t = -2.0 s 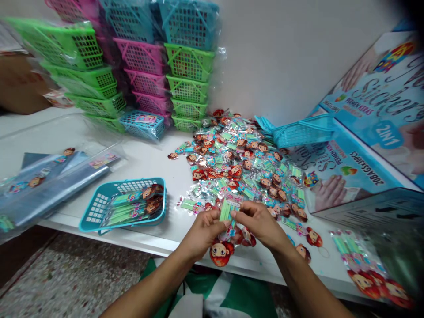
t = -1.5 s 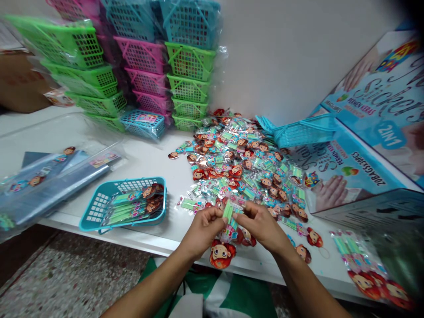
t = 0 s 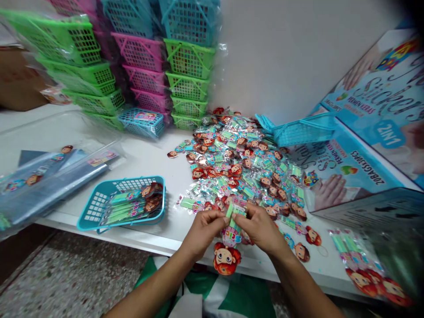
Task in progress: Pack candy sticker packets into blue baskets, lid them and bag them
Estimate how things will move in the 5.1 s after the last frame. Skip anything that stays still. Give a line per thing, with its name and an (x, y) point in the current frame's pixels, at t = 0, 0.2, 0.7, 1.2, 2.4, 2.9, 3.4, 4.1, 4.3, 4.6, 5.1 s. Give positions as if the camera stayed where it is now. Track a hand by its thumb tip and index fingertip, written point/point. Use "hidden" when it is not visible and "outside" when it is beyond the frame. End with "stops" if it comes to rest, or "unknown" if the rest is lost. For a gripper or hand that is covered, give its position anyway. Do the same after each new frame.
red-haired girl candy sticker packet: (231, 237) (231, 238) (230, 241) (230, 242) (231, 250) (233, 245) (233, 242) (233, 240) (231, 240) (231, 243) (229, 236)
left hand: (230, 218)/(230, 225) (229, 218)/(230, 228) (230, 221)/(230, 226) (230, 221)/(230, 227) (230, 230)/(229, 237) (235, 236)/(232, 236) (231, 234)/(225, 247) (232, 235)/(229, 244) (229, 234)/(230, 244) (230, 236)/(232, 246) (223, 233)/(221, 246)
right hand: (233, 214)/(241, 222) (234, 216)/(242, 223) (234, 217)/(237, 224) (233, 217)/(238, 223) (234, 226)/(242, 234) (237, 223)/(243, 231) (236, 221)/(241, 229) (237, 222)/(244, 231) (239, 221)/(240, 220) (249, 213)/(243, 211) (252, 209)/(246, 217)

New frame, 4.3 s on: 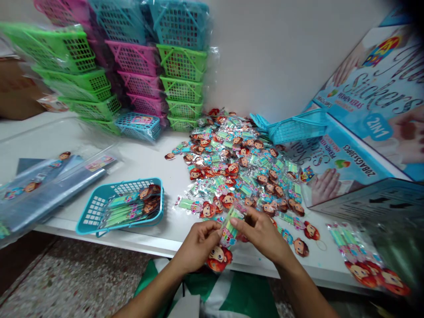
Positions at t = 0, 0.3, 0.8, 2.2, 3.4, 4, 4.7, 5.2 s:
red-haired girl candy sticker packet: (227, 237) (228, 239) (226, 233) (218, 229) (230, 229) (239, 241) (312, 251) (352, 238)
left hand: (226, 230)/(227, 241) (227, 233)/(229, 242) (220, 231)/(218, 243) (213, 223)/(216, 229) (239, 233)/(233, 242) (258, 236)/(252, 228) (267, 230)/(255, 212) (247, 230)/(241, 221)
right hand: (235, 217)/(236, 217) (244, 209)/(238, 208) (246, 205)/(242, 214) (253, 179)/(249, 178) (261, 218)/(262, 227) (256, 239)/(249, 240) (334, 246)/(322, 240) (351, 231)/(356, 224)

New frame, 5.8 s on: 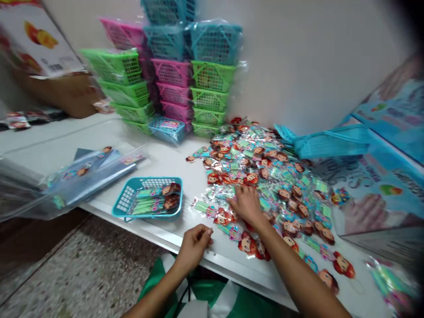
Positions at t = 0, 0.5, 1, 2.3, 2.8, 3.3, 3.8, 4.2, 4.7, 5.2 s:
bunch of candy sticker packets: hidden (235, 193) (201, 237) (144, 232) (140, 230) (190, 251) (203, 232) (209, 229) (203, 238) (206, 236)
left hand: (212, 231)/(212, 239) (204, 221)/(206, 229) (201, 211)/(202, 210) (163, 235)/(171, 224) (159, 235)/(168, 222) (190, 224)/(194, 222) (201, 217)/(200, 211) (202, 214)/(204, 204) (201, 220)/(199, 209) (203, 220)/(203, 212)
right hand: (230, 198)/(237, 186) (237, 192)/(235, 187) (210, 228)/(205, 222) (149, 215)/(150, 196) (144, 214)/(145, 194) (203, 205)/(205, 201) (218, 192)/(218, 198) (212, 217)/(210, 221) (232, 199)/(232, 196) (219, 193)/(222, 190)

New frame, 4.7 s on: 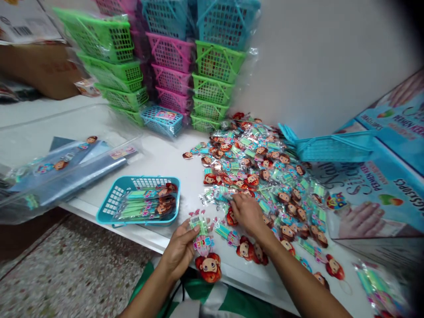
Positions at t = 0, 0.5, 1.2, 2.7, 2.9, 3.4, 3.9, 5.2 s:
bunch of candy sticker packets: (204, 246) (207, 245) (211, 229) (209, 234) (213, 233) (208, 230) (209, 220) (207, 230)
left hand: (202, 227)/(199, 213) (204, 226)/(203, 217) (206, 212)/(204, 203) (212, 220)/(214, 214) (215, 215)/(218, 211) (209, 210)/(213, 208) (204, 203)/(208, 197) (212, 215)/(213, 203)
right hand: (234, 202)/(233, 198) (221, 196)/(223, 191) (223, 187)/(219, 184) (236, 177)/(233, 173) (244, 197)/(236, 187) (232, 165)/(235, 159) (221, 188)/(223, 200) (235, 157)/(232, 161)

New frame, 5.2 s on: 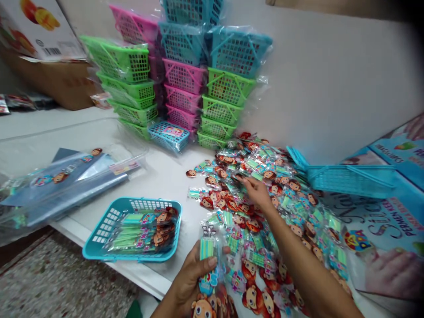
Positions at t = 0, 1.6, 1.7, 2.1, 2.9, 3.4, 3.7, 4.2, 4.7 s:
bunch of candy sticker packets: (210, 279) (211, 268) (210, 263) (210, 279) (213, 276) (214, 270) (211, 277) (207, 259) (211, 278)
left hand: (217, 258)/(218, 239) (207, 241)/(220, 234) (207, 241)/(214, 231) (212, 258)/(217, 248) (214, 253)/(219, 251) (208, 247)/(215, 235) (211, 254)/(217, 239) (202, 240)/(210, 231) (210, 255)/(219, 248)
right hand: (242, 183)/(239, 186) (245, 272)/(238, 279) (244, 250)/(233, 245) (244, 177)/(242, 177) (242, 182)/(243, 178) (255, 202)/(252, 203) (229, 205)/(227, 208) (228, 224)/(223, 220) (243, 188)/(244, 181)

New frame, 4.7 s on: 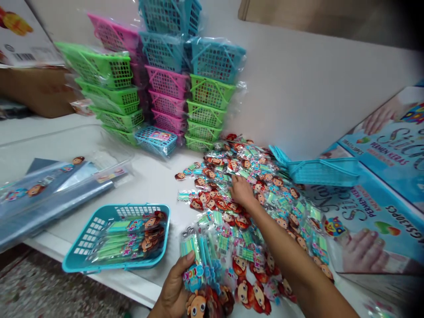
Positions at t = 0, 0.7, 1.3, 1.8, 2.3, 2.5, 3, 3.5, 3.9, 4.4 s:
bunch of candy sticker packets: (200, 276) (202, 276) (200, 280) (196, 286) (198, 274) (196, 277) (199, 278) (201, 281) (198, 279) (202, 279)
left hand: (198, 253)/(207, 246) (198, 252)/(206, 250) (195, 255)/(207, 248) (194, 260)/(206, 253) (190, 252)/(203, 246) (191, 256)/(203, 250) (194, 278)/(212, 267) (203, 262)/(212, 248) (199, 269)/(205, 242) (187, 253)/(210, 247)
right hand: (230, 186)/(231, 180) (254, 175)/(253, 181) (247, 191)/(250, 204) (220, 214)/(224, 208) (213, 236)/(214, 242) (214, 199)/(216, 195) (226, 197)/(218, 193) (217, 206)/(211, 198) (235, 171)/(229, 174) (206, 246)/(204, 250)

